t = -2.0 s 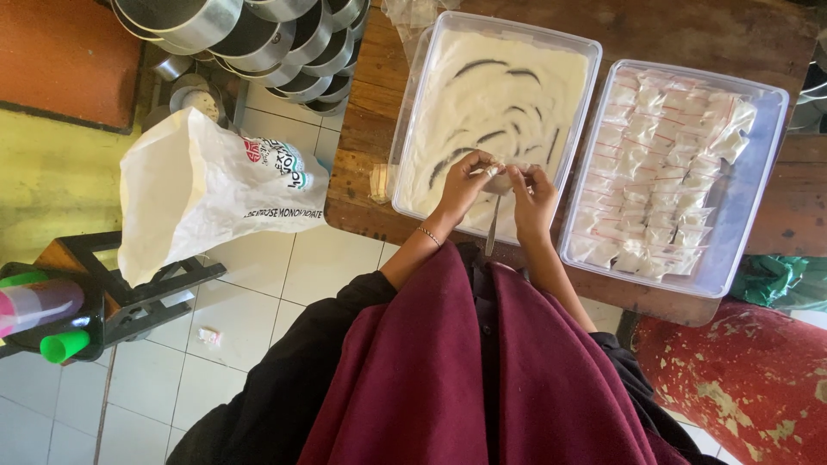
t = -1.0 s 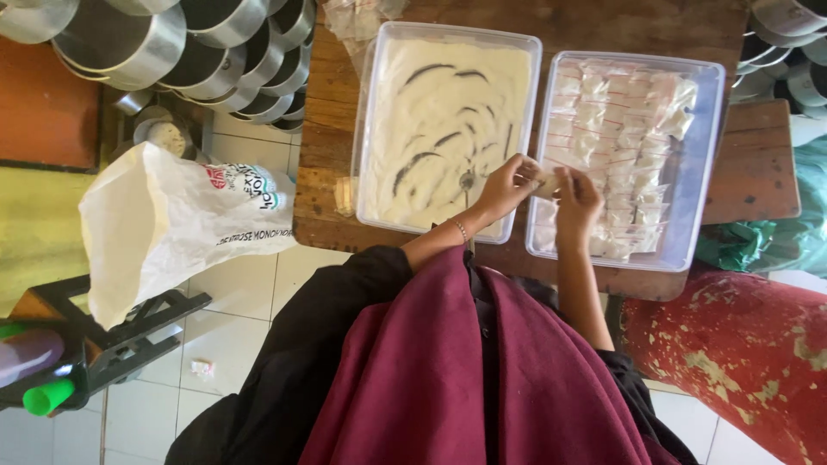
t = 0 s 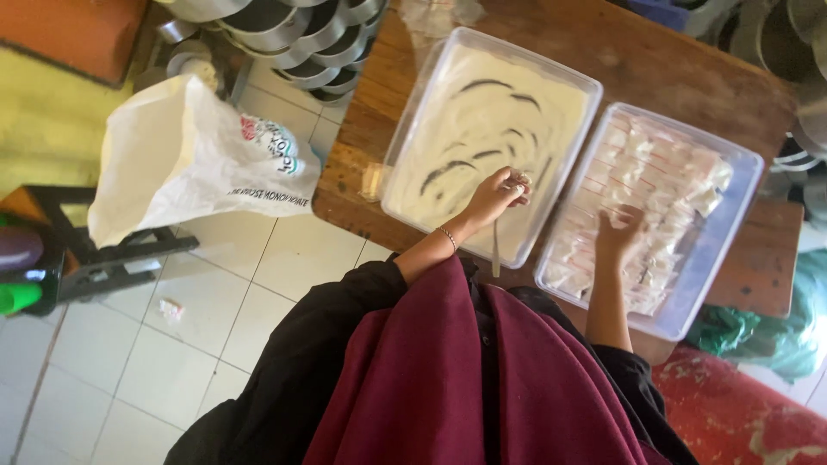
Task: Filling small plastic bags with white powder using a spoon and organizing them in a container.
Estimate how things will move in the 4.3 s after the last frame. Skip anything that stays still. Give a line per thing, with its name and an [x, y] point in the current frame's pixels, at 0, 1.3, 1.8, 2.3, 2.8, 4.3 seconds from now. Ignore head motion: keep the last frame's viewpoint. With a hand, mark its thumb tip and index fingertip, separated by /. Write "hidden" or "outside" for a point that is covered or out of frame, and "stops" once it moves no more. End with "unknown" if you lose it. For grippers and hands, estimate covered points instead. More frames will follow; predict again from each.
small clear plastic zip bag: hidden hidden hidden [360, 139] [388, 155] [454, 192]
left hand: [523, 187]/[528, 181] [346, 143]/[353, 137] [349, 141]/[357, 135] [359, 150]/[359, 134] [396, 165]/[390, 145] [447, 191]/[450, 185]
right hand: [600, 212]/[623, 206] [383, 95]/[382, 91] [385, 89]/[388, 94] [356, 118]/[356, 118] [400, 149]/[398, 143] [457, 192]/[460, 188]

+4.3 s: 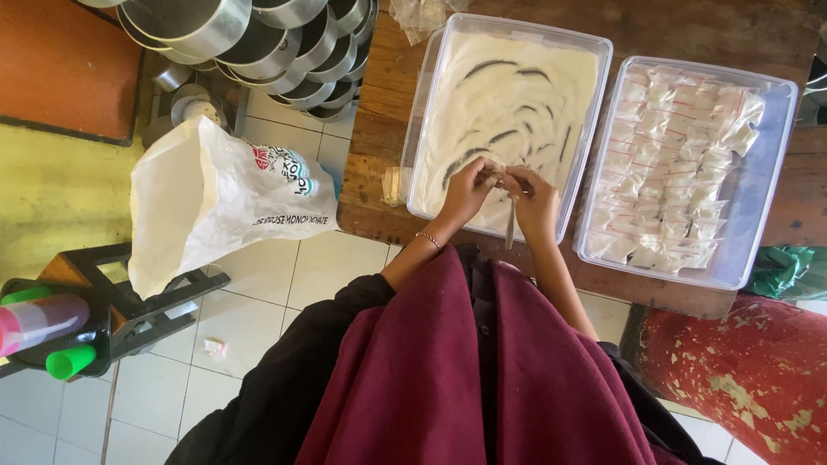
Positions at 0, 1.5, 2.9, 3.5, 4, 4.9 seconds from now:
small clear plastic zip bag: [503, 178] [495, 182] [434, 168] [433, 166] [450, 163] [462, 154]
metal spoon: [512, 217] [512, 217] [530, 208] [538, 179] [542, 164] [484, 150]
left hand: [495, 178]/[498, 172] [491, 185]/[492, 178] [437, 164]/[435, 160] [437, 166]/[436, 162] [451, 164]/[447, 164] [470, 165]/[465, 165]
right hand: [507, 178]/[509, 172] [502, 188]/[504, 181] [550, 198]/[538, 200] [552, 173]/[540, 174] [561, 154]/[546, 156] [472, 154]/[466, 136]

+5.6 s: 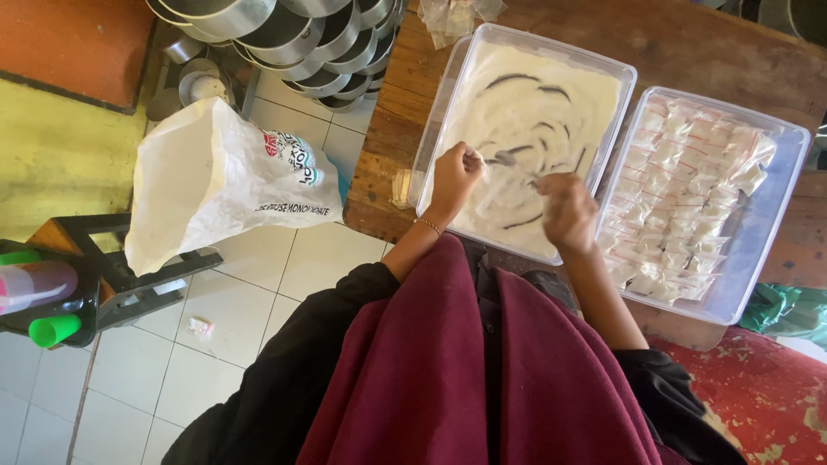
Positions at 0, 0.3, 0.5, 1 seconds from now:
small clear plastic zip bag: [477, 164] [463, 157] stops
metal spoon: [527, 172] [538, 182] [503, 204] [542, 188]
left hand: [482, 164]/[478, 161] [467, 157]/[464, 151] [461, 154]/[456, 148] [462, 159]/[459, 154]
right hand: [555, 183]/[542, 184] [570, 182]/[553, 184] [532, 192]/[515, 197] [587, 180]/[566, 181]

